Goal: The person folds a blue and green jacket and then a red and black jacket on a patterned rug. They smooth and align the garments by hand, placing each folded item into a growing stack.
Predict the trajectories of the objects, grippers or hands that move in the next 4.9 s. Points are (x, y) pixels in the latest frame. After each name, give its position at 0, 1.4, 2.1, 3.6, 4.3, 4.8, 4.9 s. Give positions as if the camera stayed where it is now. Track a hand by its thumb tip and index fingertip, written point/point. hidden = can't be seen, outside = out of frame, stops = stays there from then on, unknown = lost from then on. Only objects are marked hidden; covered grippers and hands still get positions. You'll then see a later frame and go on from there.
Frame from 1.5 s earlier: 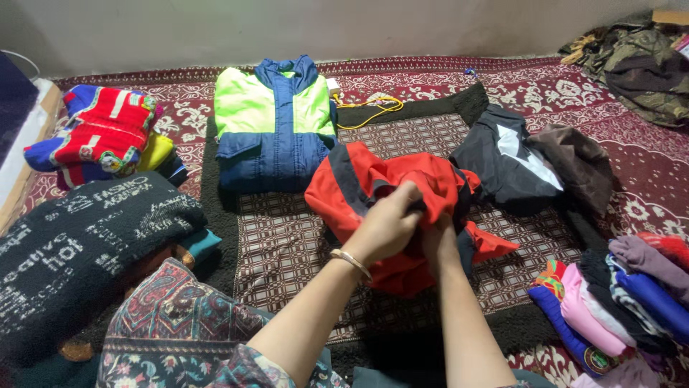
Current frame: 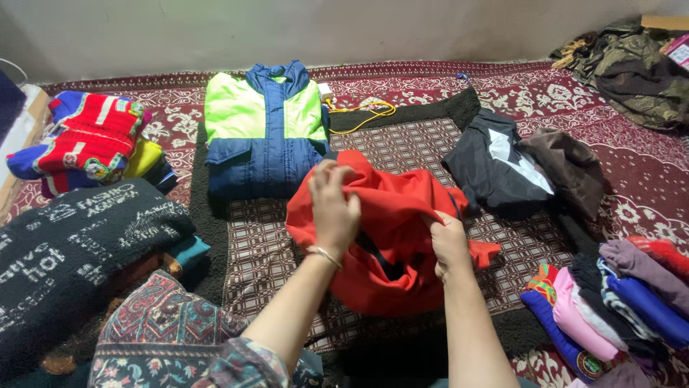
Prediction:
left hand: (352, 193)/(351, 175) (380, 182)/(389, 195) (385, 196)/(380, 206) (373, 215)/(369, 214) (377, 187)/(374, 194) (392, 221)/(372, 222) (392, 218)/(379, 216)
right hand: (426, 220)/(416, 209) (425, 243)/(429, 245) (464, 202)/(457, 200) (430, 220)/(425, 217) (433, 237)/(438, 215) (460, 213)/(458, 208) (459, 209)/(457, 206)

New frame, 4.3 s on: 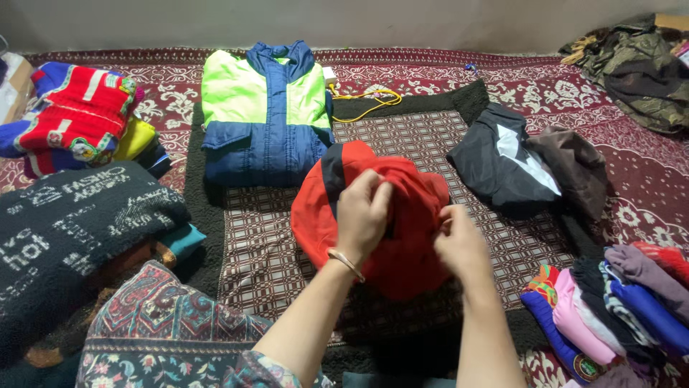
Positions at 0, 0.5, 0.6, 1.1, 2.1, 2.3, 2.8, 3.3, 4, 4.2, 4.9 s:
red and black jacket: (382, 220) (389, 217) (389, 217) (381, 219) (400, 219) (399, 215) (382, 227) (384, 223) (415, 210) (385, 220) (378, 222)
left hand: (388, 181)/(384, 188) (400, 217)/(379, 217) (400, 214)/(386, 210) (402, 205)/(391, 213) (350, 199)/(359, 200) (340, 171)/(345, 176) (423, 231)/(414, 210) (403, 240)/(406, 222) (438, 178)/(443, 156) (412, 200)/(404, 194) (377, 226)/(400, 225)
right hand: (440, 234)/(447, 212) (470, 211)/(467, 205) (469, 207)/(467, 204) (411, 235)/(416, 212) (556, 214)/(545, 214) (564, 220)/(546, 214) (460, 222)/(455, 215) (458, 219)/(460, 215) (505, 198)/(503, 183) (441, 211)/(436, 199) (432, 213)/(423, 222)

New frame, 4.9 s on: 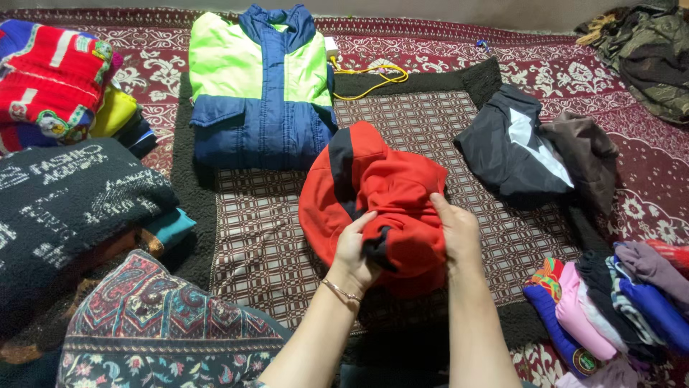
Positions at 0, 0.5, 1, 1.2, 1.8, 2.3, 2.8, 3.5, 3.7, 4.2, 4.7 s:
left hand: (376, 209)/(401, 209) (367, 205)/(388, 205) (355, 214)/(342, 202) (358, 212)/(348, 198) (384, 229)/(373, 216) (384, 185)/(375, 185) (374, 180)/(367, 179) (386, 199)/(384, 178) (378, 191)/(380, 193) (377, 182)/(377, 187) (380, 188)/(375, 191)
right hand: (435, 197)/(424, 205) (418, 224)/(420, 214) (398, 232)/(412, 222) (393, 242)/(404, 209) (440, 195)/(447, 177) (418, 182)/(435, 168) (403, 193)/(415, 186) (395, 197)/(396, 189) (390, 218)/(396, 181) (401, 196)/(401, 187) (393, 215)/(399, 217)

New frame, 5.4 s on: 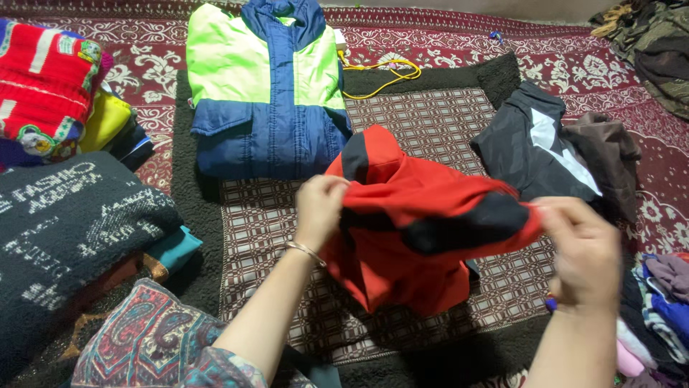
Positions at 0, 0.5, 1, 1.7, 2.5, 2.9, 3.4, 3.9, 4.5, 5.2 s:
red and black jacket: (404, 218) (399, 217) (391, 215) (389, 215) (389, 215) (384, 214) (387, 217) (398, 221) (396, 218) (389, 219)
left hand: (342, 185)/(345, 183) (362, 177)/(357, 176) (396, 221)/(393, 205) (393, 191)/(389, 200) (412, 214)/(403, 221) (409, 214)/(394, 225) (382, 211)/(395, 197) (385, 239)/(401, 224) (363, 191)/(351, 176) (395, 203)/(395, 206)
right hand: (545, 211)/(538, 207) (506, 197)/(503, 196) (478, 215)/(465, 217) (446, 233)/(449, 218) (455, 205)/(459, 206) (419, 237)/(417, 221) (437, 234)/(435, 217) (484, 226)/(487, 216) (493, 203)/(503, 201) (430, 238)/(428, 229)

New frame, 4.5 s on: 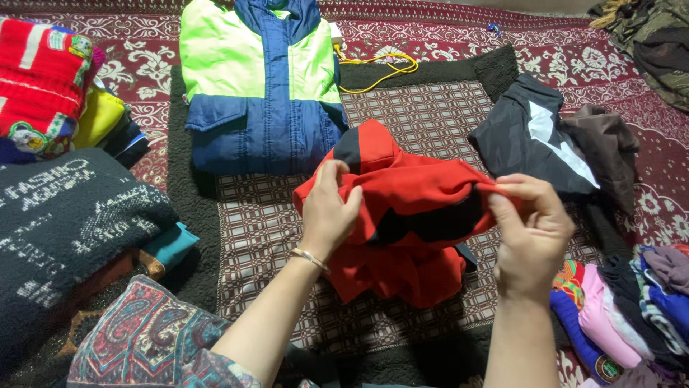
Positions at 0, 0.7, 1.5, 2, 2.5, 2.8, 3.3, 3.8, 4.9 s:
left hand: (361, 184)/(348, 170) (392, 196)/(393, 200) (405, 199)/(405, 207) (379, 219)/(405, 192) (356, 180)/(358, 177) (360, 183)/(357, 172) (384, 192)/(390, 192) (391, 195)/(392, 183) (404, 220)/(419, 203)
right hand: (491, 195)/(502, 193) (428, 231)/(425, 222) (412, 229)/(414, 209) (421, 243)/(412, 222) (461, 210)/(463, 206) (487, 201)/(495, 194) (456, 235)/(459, 227) (415, 233)/(417, 216) (480, 206)/(490, 202)

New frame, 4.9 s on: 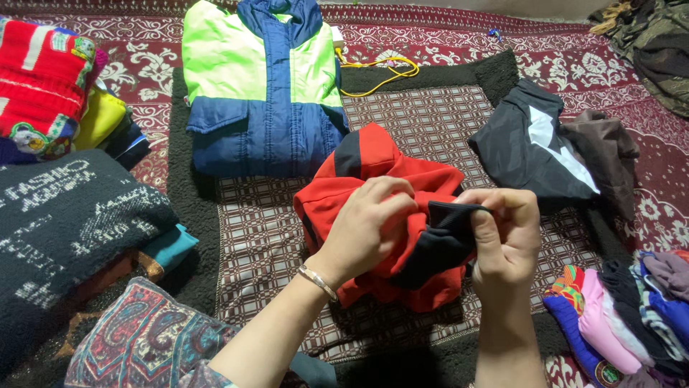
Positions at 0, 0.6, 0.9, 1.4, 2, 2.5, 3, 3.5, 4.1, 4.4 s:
red and black jacket: (385, 213) (383, 214) (393, 216) (384, 214) (381, 216) (380, 215) (379, 216) (395, 219) (384, 214) (415, 220)
left hand: (401, 223)/(415, 206) (377, 194)/(382, 185) (396, 208)/(390, 196) (395, 230)/(408, 202) (385, 216)/(383, 202) (384, 223)/(387, 207) (392, 227)/(391, 216) (379, 225)/(386, 214) (403, 232)/(410, 190) (348, 208)/(357, 190)
right hand: (476, 210)/(486, 206) (461, 206)/(455, 204) (587, 196)/(574, 210) (498, 227)/(481, 226) (436, 219)/(442, 202) (421, 222)/(429, 219) (421, 220)/(425, 212) (599, 204)/(610, 206) (436, 219)/(439, 198) (559, 200)/(557, 195)

